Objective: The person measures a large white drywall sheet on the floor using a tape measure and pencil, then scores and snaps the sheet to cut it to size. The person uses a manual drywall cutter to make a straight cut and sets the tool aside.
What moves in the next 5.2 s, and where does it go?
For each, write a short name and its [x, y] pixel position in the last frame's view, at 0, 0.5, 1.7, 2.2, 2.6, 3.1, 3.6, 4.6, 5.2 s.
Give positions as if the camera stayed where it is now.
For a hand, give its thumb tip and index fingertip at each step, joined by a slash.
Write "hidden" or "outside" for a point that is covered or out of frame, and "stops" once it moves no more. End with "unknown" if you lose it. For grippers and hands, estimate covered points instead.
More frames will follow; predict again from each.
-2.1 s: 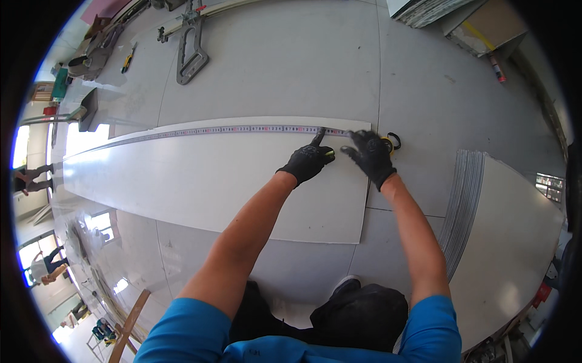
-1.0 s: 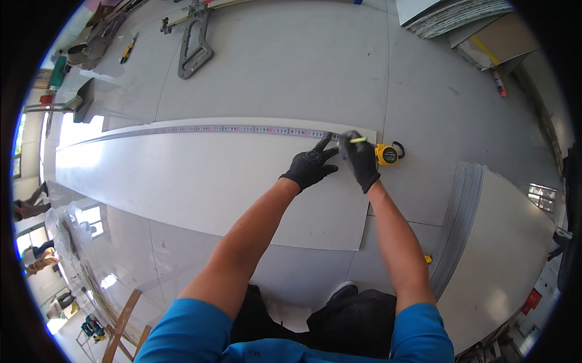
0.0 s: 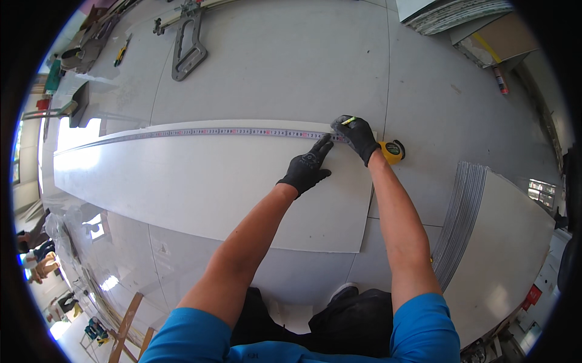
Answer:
yellow tape measure: [392, 152] [370, 154] [354, 287] [370, 274] [375, 262] [364, 253] [372, 243] [372, 243] [362, 243]
yellow pencil: [348, 121] hidden hidden hidden [380, 234] [366, 238] [342, 236] [334, 235] [368, 230]
left hand: [327, 172]/[330, 143] [318, 172]/[321, 151] [131, 210]/[136, 201] [150, 215]/[157, 209] [232, 239]/[231, 232] [333, 270]/[339, 251] [337, 262]/[339, 256] stops
right hand: [336, 124]/[335, 126] [368, 150]/[364, 141] [380, 256]/[369, 249] [388, 252]/[385, 243] [367, 240]/[377, 229] [356, 238]/[367, 228] [330, 234]/[329, 231] [327, 237]/[327, 232] [358, 248]/[362, 233]

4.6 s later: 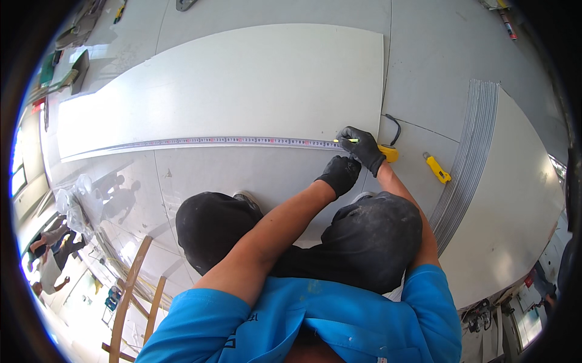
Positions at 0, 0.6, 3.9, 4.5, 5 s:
yellow tape measure: [388, 154] [378, 153] [198, 180] [214, 277] outside
yellow pencil: [347, 141] [384, 139] hidden hidden hidden
left hand: [352, 176]/[353, 170] [352, 172]/[352, 168] [187, 170]/[192, 178] [192, 266]/[198, 262] unknown
right hand: [341, 142]/[340, 138] [374, 159]/[377, 141] unknown

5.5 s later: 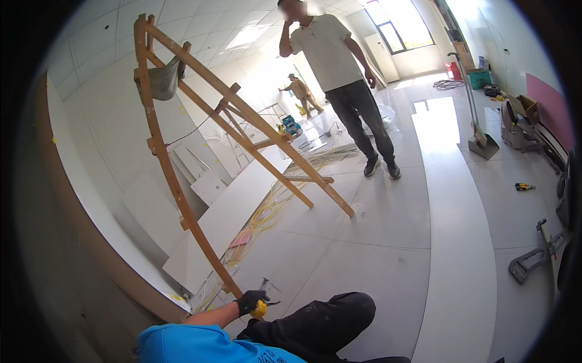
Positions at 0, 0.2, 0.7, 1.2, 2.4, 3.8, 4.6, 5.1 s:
yellow tape measure: [258, 309] [306, 292] [405, 289] [496, 295] [516, 309] [475, 301] [477, 289] [421, 273]
left hand: [264, 292]/[267, 300] [320, 277]/[321, 284] [419, 296]/[415, 294] [502, 300]/[501, 297] [518, 313]/[515, 311] [493, 303]/[488, 305] [488, 294]/[484, 293] [434, 276]/[432, 275]

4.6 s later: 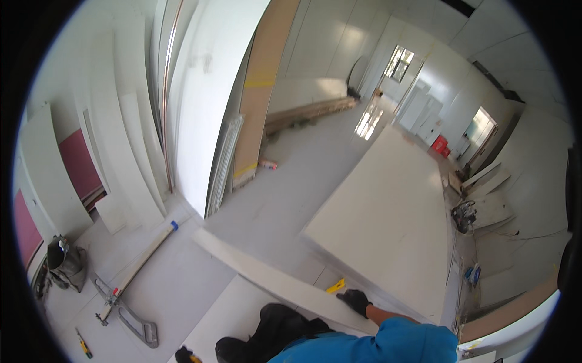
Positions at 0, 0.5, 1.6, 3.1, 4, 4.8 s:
yellow tape measure: [194, 358] outside outside outside stops
yellow pencil: hidden hidden [317, 320] [330, 336] [322, 336] [314, 346]
long narrow white board strip: [300, 293] [318, 270] [264, 317] [246, 315] [261, 325] [263, 328]
left hand: [186, 345]/[188, 349] outside [225, 359]/[225, 359] [243, 345]/[232, 342] [235, 320]/[233, 326] [229, 316]/[209, 298]
right hand: [338, 298]/[340, 297] [355, 271]/[364, 274] [312, 329]/[318, 330] [327, 357]/[326, 336] [319, 350]/[320, 342] outside/[312, 345]

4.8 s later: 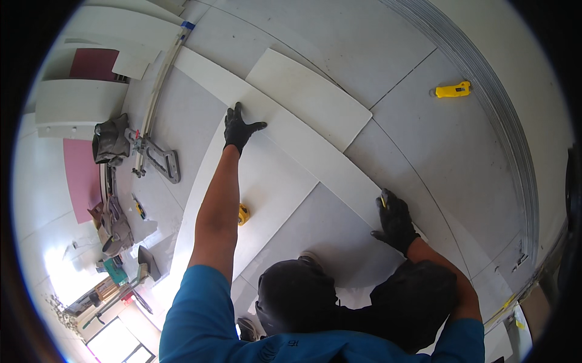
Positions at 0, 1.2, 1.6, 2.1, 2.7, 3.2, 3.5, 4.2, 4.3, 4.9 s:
yellow pencil: [383, 201] [348, 121] [353, 119] [350, 120] stops
long narrow white board strip: [307, 148] [285, 132] [288, 128] [283, 130] [282, 130] [282, 131] [292, 140] [282, 129] stops
left hand: [264, 126]/[237, 104] [228, 97]/[221, 107] [235, 85]/[220, 96] [241, 79]/[215, 88] [241, 81]/[216, 89] [241, 79]/[215, 88] [261, 128]/[233, 96] [248, 80]/[214, 89] [247, 81]/[215, 88] [249, 82]/[220, 82]
right hand: [375, 233]/[379, 198] [344, 158]/[347, 141] stops

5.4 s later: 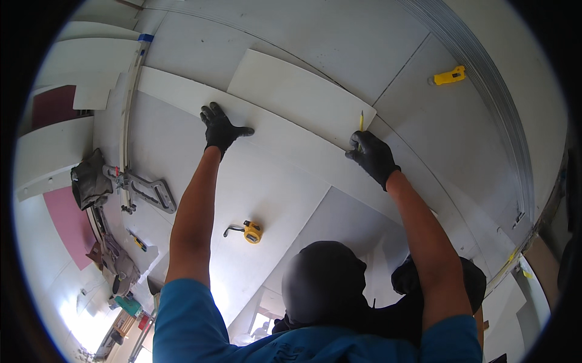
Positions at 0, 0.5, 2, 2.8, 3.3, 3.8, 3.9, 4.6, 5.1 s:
yellow pencil: [361, 122] [361, 140] [203, 53] stops
long narrow white board strip: [286, 142] [290, 143] [282, 148] [261, 139] [260, 133] [260, 136] [260, 137] [260, 132] [268, 136]
large yellow utility knife: [448, 77] [448, 77] [448, 77] [416, 123] [280, 83] [254, 99] [255, 101] [293, 122] [415, 189]
left hand: [251, 132]/[211, 103] [251, 131]/[211, 103] [262, 144]/[219, 113] [264, 141]/[221, 110] stops
right hand: [352, 153]/[357, 143] [356, 156]/[359, 153] [340, 56]/[327, 41] [415, 114]/[411, 108] [275, 76]/[279, 80] [261, 108]/[260, 96] [260, 109]/[261, 99] [295, 127]/[300, 121] [409, 192]/[413, 185]

